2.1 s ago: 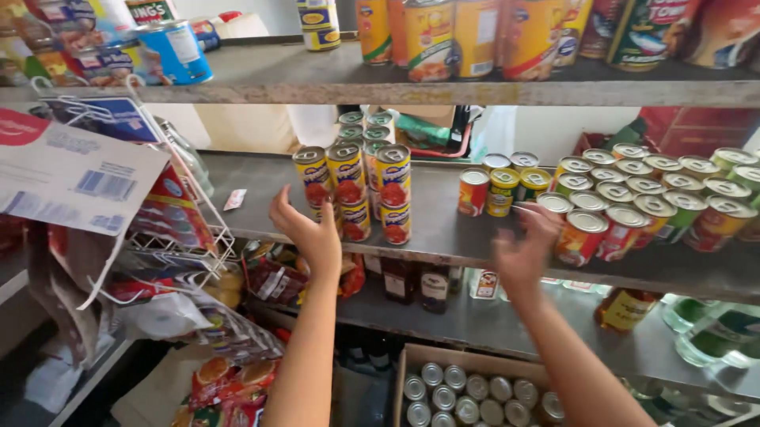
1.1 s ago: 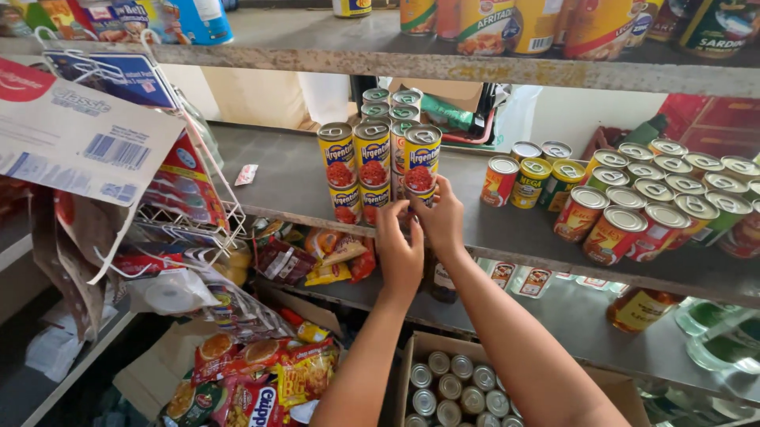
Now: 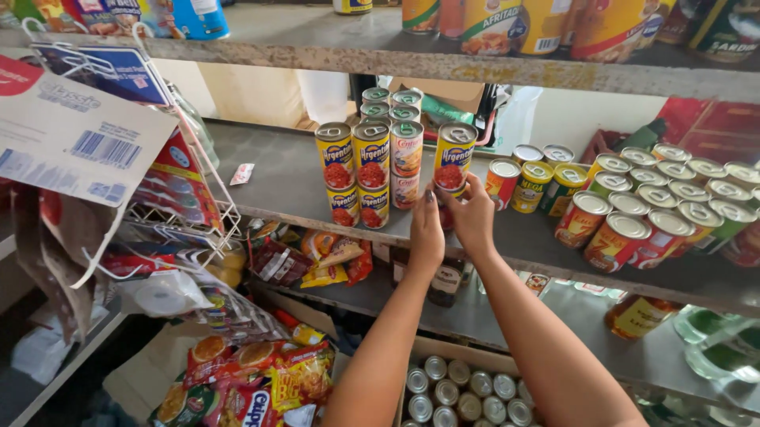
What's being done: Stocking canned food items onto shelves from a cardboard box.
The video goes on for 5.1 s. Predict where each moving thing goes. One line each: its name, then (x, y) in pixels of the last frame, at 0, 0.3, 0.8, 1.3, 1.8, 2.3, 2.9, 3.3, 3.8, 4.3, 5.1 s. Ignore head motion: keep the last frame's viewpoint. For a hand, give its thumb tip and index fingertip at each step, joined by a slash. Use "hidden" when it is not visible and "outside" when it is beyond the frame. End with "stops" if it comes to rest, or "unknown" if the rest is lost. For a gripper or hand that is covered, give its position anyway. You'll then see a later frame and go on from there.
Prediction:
stack of two yellow Argentina cans: (451, 174) (464, 174) (463, 172) (458, 173) (457, 171) (455, 169) (448, 149) (438, 131) (431, 123) (428, 115) (429, 117)
left hand: (429, 197)/(434, 181) (439, 197)/(444, 182) (439, 187)/(443, 177) (468, 181)/(441, 171) (461, 188)/(446, 169) (460, 192)/(437, 169) (446, 222)/(430, 196) (440, 220)/(434, 197) (440, 221)/(435, 198) stops
right hand: (441, 188)/(455, 173) (451, 189)/(464, 175) (452, 191)/(470, 174) (453, 194)/(471, 182) (445, 206)/(462, 185) (444, 207)/(464, 178) (433, 181)/(455, 167) (427, 164)/(449, 150) (423, 153)/(444, 140) (423, 131)/(445, 112) (424, 130)/(440, 119)

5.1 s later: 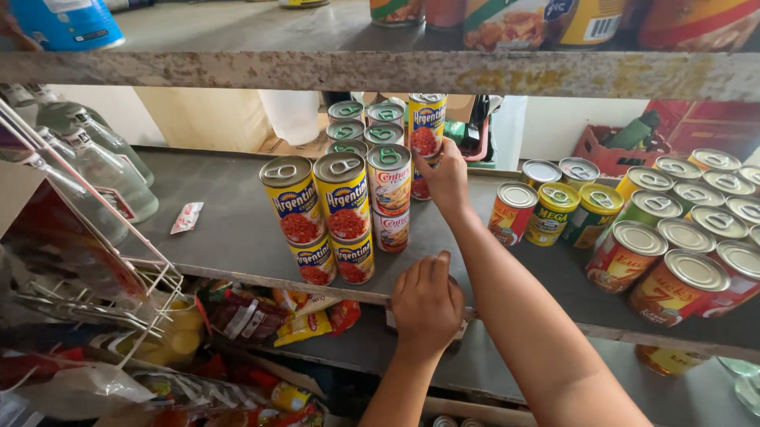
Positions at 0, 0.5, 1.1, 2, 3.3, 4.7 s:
stack of two yellow Argentina cans: (425, 145) (426, 146) (425, 100) stops
stack of two yellow Argentina cans: (347, 221) (347, 221) (347, 221) (385, 229) (444, 183) (430, 168)
left hand: (450, 280)/(445, 252) (453, 281)/(448, 254) (396, 282)/(365, 255) (385, 267)/(339, 236) (463, 199)/(427, 183) (468, 208)/(443, 176)
right hand: (414, 153)/(432, 138) (418, 159)/(446, 136) (375, 246)/(381, 228) (380, 258)/(391, 228) (440, 216)/(447, 206) (446, 204)/(447, 197)

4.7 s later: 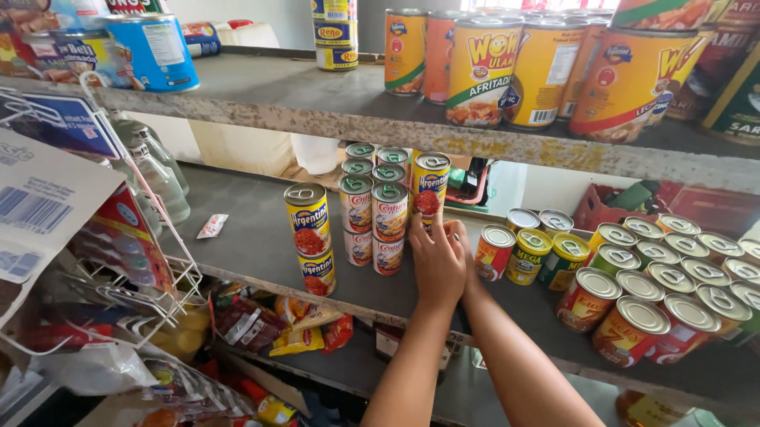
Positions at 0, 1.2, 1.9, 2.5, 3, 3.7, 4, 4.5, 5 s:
stack of two yellow Argentina cans: (427, 204) (431, 168) stops
stack of two yellow Argentina cans: (311, 241) (314, 239) (390, 256) (442, 237) (435, 224) (432, 219) stops
left hand: (453, 238)/(434, 210) (327, 247)/(301, 239) (405, 265)/(370, 251) (457, 249)/(422, 235) (441, 256)/(414, 242) (429, 253)/(408, 234) (429, 253)/(414, 231) stops
right hand: (441, 236)/(442, 231) (330, 261)/(338, 252) (415, 264)/(397, 260) (452, 260)/(457, 258) (441, 249)/(447, 239) (433, 242)/(449, 220) (444, 238)/(450, 221) (441, 242)/(443, 221) (434, 242)/(444, 217)

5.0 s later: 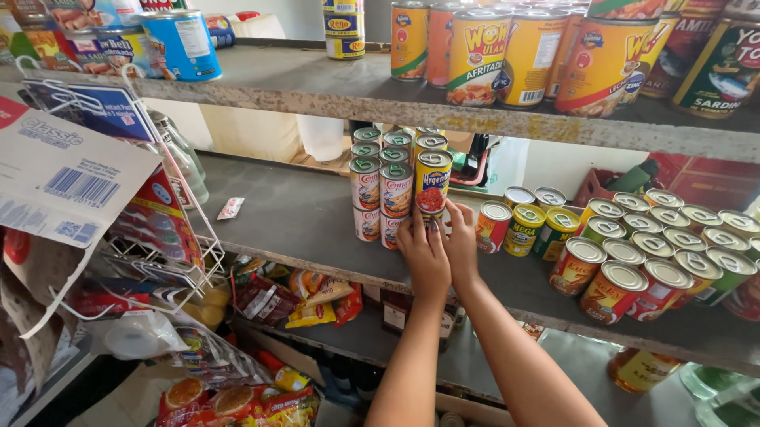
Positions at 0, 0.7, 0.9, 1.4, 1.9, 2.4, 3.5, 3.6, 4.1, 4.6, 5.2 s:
stack of two yellow Argentina cans: (431, 198) (428, 191) (418, 213) stops
left hand: (434, 227)/(416, 205) (435, 224)/(416, 209) (439, 279)/(422, 261) outside outside outside outside outside outside outside outside
right hand: (436, 221)/(445, 196) (497, 285)/(508, 256) outside/(570, 426) outside outside outside outside outside outside outside outside

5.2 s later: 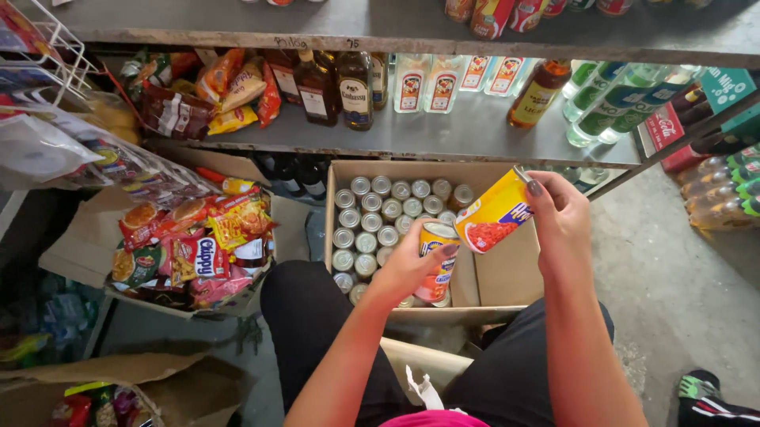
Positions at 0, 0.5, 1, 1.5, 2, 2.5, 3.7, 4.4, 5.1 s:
orange-labeled can: (435, 261) (407, 263) (419, 266) (420, 280) stops
yellow Argentina can: (496, 211) (478, 245) (456, 272) (458, 273) (459, 272) (458, 271) (474, 243) (478, 271) (480, 262)
yellow Argentina can: (417, 236) (417, 236) (417, 236) (417, 236) (427, 234) (425, 231) (399, 206) (482, 195) (484, 191)
left hand: (454, 248)/(444, 228) (423, 274)/(403, 244) (419, 272)/(420, 247) (430, 255)/(420, 232) (429, 249)/(425, 223) (423, 245)/(432, 220) (380, 175)/(390, 162) (490, 171)/(440, 112) (502, 186)/(463, 117)
right hand: (531, 183)/(522, 177) (471, 247)/(496, 235) (449, 275)/(473, 266) (451, 279)/(472, 266) (452, 277)/(473, 265) (451, 277)/(472, 264) (475, 246)/(497, 225) (465, 255)/(471, 216) (453, 246)/(472, 216)

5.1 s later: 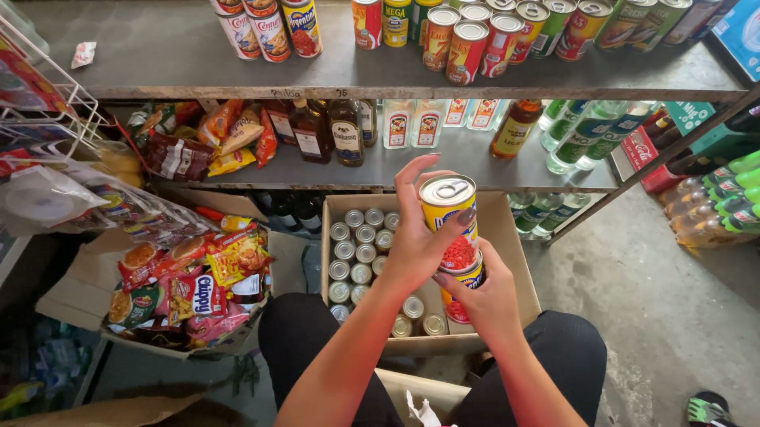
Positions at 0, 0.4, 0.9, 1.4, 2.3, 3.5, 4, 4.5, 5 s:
yellow Argentina can: (462, 288) (460, 287) (472, 268) (470, 261) (471, 264) (424, 222) (353, 54) (347, 59) (348, 60)
yellow Argentina can: (452, 223) (451, 224) (506, 223) (525, 208) (523, 194) (455, 157) outside outside (347, 4)
left hand: (471, 217)/(434, 159) (469, 217)/(429, 166) (475, 287)/(454, 207) (485, 297)/(452, 216) (486, 293)/(452, 211) (433, 247)/(404, 170) (345, 114)/(308, 57) (310, 87)/(304, 58) (360, 30)/(334, 23)
right hand: (436, 275)/(452, 245) (435, 273)/(453, 246) (464, 262)/(487, 233) (474, 256)/(494, 221) (497, 246)/(498, 215) (448, 220)/(447, 187) (357, 30)/(356, 3) (351, 40)/(348, 22) (350, 52)/(346, 28)

